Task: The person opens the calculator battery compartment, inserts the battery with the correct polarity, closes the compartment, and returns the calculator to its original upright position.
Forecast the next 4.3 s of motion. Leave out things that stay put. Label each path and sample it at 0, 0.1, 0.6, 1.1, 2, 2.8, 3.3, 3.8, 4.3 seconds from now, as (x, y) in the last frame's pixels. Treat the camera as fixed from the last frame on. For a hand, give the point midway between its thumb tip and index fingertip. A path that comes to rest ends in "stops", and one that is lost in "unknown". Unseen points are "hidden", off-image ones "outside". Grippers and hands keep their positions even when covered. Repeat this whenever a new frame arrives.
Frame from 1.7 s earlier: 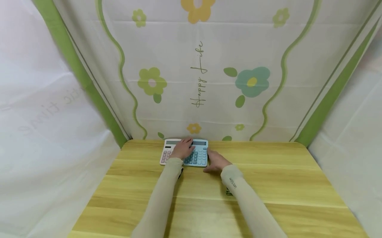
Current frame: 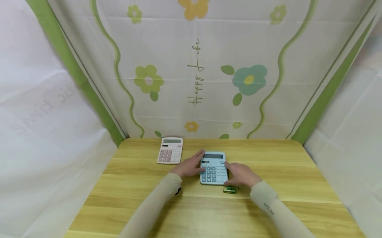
light blue calculator: (214, 168) (214, 168) (214, 168) (215, 165) (218, 162) (219, 161) (221, 162) (223, 161) (224, 162)
left hand: (205, 161) (203, 162) (204, 163) (206, 160) (213, 156) (216, 154) (219, 154) (220, 159) (221, 166)
right hand: (225, 175) (225, 175) (224, 175) (223, 175) (221, 172) (218, 170) (219, 160) (222, 157) (226, 154)

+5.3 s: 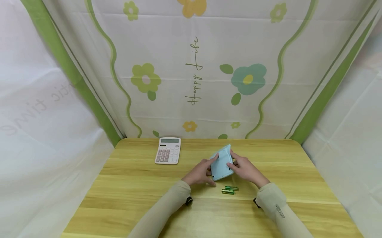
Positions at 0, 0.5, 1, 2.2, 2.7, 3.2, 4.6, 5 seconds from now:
right hand: (230, 158) (230, 160) (231, 164) (231, 169) (224, 160) (220, 162) (221, 160) (219, 158)

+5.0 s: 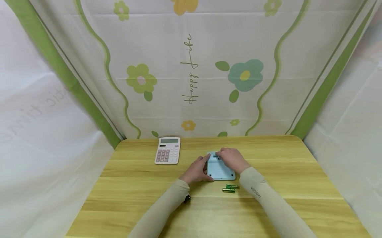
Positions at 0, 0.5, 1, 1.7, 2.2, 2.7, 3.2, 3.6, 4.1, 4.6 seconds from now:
light blue battery cover: (219, 153) (219, 152) (219, 152) (228, 153) (237, 156) (240, 158) stops
right hand: (219, 157) (218, 155) (219, 155) (228, 154) (238, 156) (241, 159) (242, 160) (242, 160) (243, 160) (235, 170)

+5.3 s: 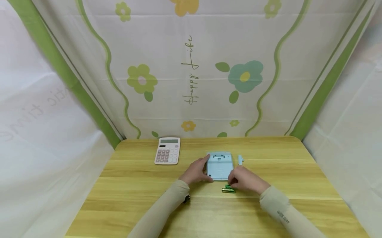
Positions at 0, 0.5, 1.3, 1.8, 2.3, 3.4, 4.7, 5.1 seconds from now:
green and gold battery: (231, 186) (231, 185) (227, 176) (225, 167) (225, 163) (226, 165) (228, 148) (224, 149)
right hand: (230, 188) (231, 188) (229, 181) (225, 171) (224, 167) (224, 169) (223, 150) (219, 151)

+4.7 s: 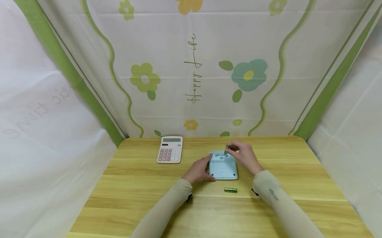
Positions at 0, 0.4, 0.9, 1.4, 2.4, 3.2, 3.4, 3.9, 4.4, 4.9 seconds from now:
green and gold battery: (230, 147) (227, 149) (221, 154) (221, 155) hidden hidden hidden (221, 156) stops
right hand: (226, 150) (222, 150) (217, 154) (218, 157) (218, 160) (218, 159) (218, 159) (219, 159) (220, 159) (223, 159)

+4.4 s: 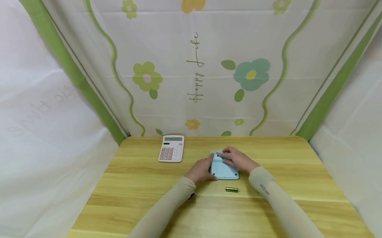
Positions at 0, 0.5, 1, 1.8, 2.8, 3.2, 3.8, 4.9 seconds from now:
light blue battery cover: hidden hidden hidden hidden (244, 160) (244, 159) (242, 153) (238, 149)
right hand: (221, 159) (224, 158) (225, 159) (234, 154) (245, 161) (246, 160) (244, 152) (240, 149)

